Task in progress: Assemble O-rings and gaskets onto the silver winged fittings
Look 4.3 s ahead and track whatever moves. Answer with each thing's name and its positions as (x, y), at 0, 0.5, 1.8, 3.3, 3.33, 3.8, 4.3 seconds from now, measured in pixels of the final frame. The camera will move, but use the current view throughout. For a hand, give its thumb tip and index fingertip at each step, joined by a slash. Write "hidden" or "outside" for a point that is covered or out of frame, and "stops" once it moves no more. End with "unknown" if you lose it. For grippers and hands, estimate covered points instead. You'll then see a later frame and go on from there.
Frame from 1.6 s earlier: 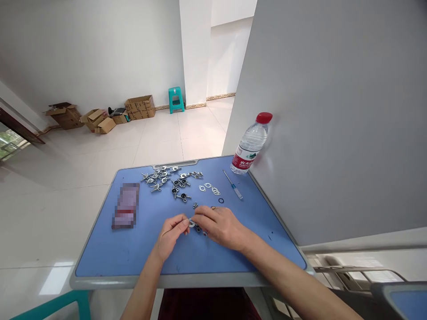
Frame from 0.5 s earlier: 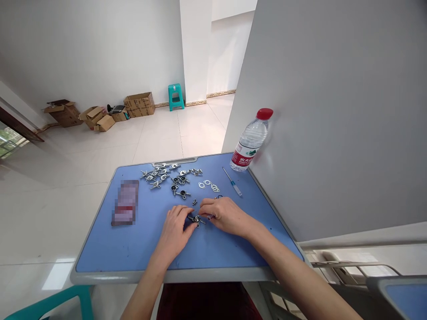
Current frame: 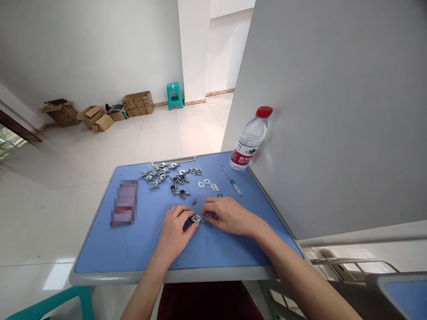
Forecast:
small purple-handled screwdriver: (209, 216) (209, 221) (207, 228) (219, 205) (219, 204) (206, 202) (206, 203)
right hand: (208, 216)/(205, 219) (208, 221)/(207, 224) (212, 224)/(210, 228) (213, 204)/(209, 206) (213, 203)/(208, 205) (202, 199)/(196, 201) (205, 202)/(199, 203)

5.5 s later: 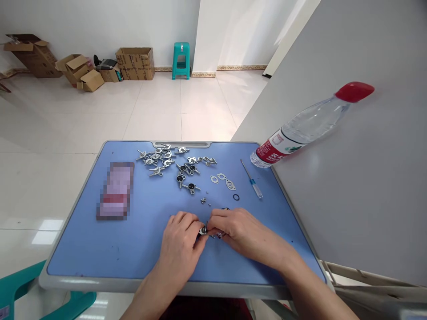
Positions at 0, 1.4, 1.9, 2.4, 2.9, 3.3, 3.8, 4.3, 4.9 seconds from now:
small purple-handled screwdriver: (218, 235) (235, 221) (230, 220) (224, 222) (221, 226) hidden hidden hidden hidden
right hand: (220, 226)/(217, 238) (224, 217)/(229, 224) (217, 222)/(221, 228) (221, 225)/(215, 228) (221, 227)/(208, 219) (221, 228)/(212, 225) (219, 232)/(209, 227) (221, 232)/(210, 224) (220, 229)/(208, 222)

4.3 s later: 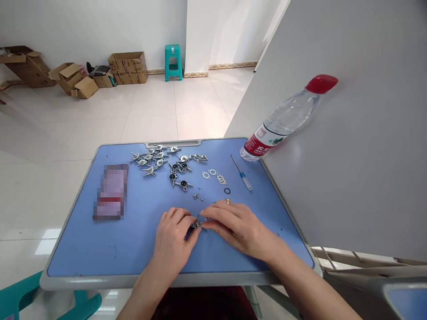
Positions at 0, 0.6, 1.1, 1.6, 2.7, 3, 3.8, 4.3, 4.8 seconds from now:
small purple-handled screwdriver: hidden hidden (223, 206) hidden hidden hidden (220, 213) (217, 216) (214, 218)
left hand: (195, 223)/(199, 224) (195, 224)/(198, 225) (194, 224)/(197, 224) (194, 224)/(197, 225) (204, 230)/(191, 213) (196, 228)/(195, 209) (187, 230)/(194, 221) (190, 227)/(197, 223) (188, 228)/(195, 226)
right hand: (208, 223)/(198, 217) (207, 220)/(196, 215) (225, 196)/(217, 191) (207, 199)/(205, 196) (214, 229)/(215, 239) (218, 227)/(219, 237) (214, 215)/(210, 222) (213, 217)/(205, 224) (207, 217)/(200, 226)

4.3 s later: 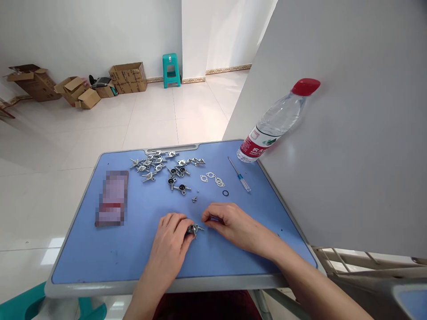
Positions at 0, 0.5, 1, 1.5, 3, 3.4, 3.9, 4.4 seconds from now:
small purple-handled screwdriver: (215, 219) (212, 221) hidden hidden (210, 224) (208, 225) (210, 221) (206, 232)
right hand: (211, 221)/(203, 227) (205, 221)/(198, 230) (201, 221)/(195, 230) (201, 225)/(193, 232) (202, 224)/(198, 228) (200, 226)/(194, 233) (199, 225)/(195, 232) (207, 227)/(198, 233)

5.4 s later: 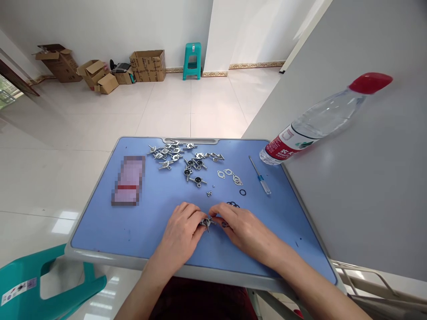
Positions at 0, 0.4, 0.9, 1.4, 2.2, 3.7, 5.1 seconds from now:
small purple-handled screwdriver: (222, 223) (234, 224) (252, 225) (215, 225) (228, 212) hidden (211, 221)
left hand: (203, 223)/(209, 223) (203, 222)/(208, 224) (203, 221)/(207, 225) (203, 222)/(209, 224) (202, 223)/(210, 223) (195, 221)/(201, 224) (196, 221)/(203, 223)
right hand: (226, 219)/(210, 219) (224, 222)/(206, 222) (220, 224)/(203, 221) (221, 219)/(205, 219) (220, 208)/(213, 212) (200, 199)/(198, 199) (215, 216)/(204, 221)

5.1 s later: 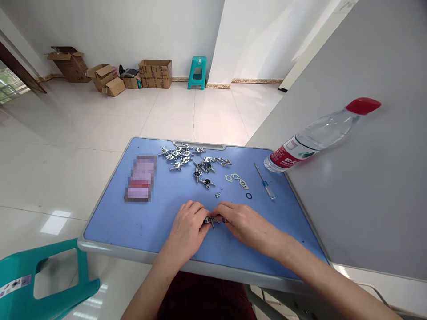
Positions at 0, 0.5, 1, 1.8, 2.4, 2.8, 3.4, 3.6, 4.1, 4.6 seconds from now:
small purple-handled screwdriver: (221, 220) (228, 218) (230, 222) (235, 229) (233, 224) (232, 227) (229, 234) stops
right hand: (225, 215)/(214, 220) (219, 214)/(212, 220) (226, 217)/(213, 221) (225, 219)/(211, 217) (220, 216)/(212, 218) (220, 217)/(214, 221) (226, 220)/(215, 218) (225, 221)/(214, 218) (228, 228)/(211, 222) (228, 222)/(212, 217)

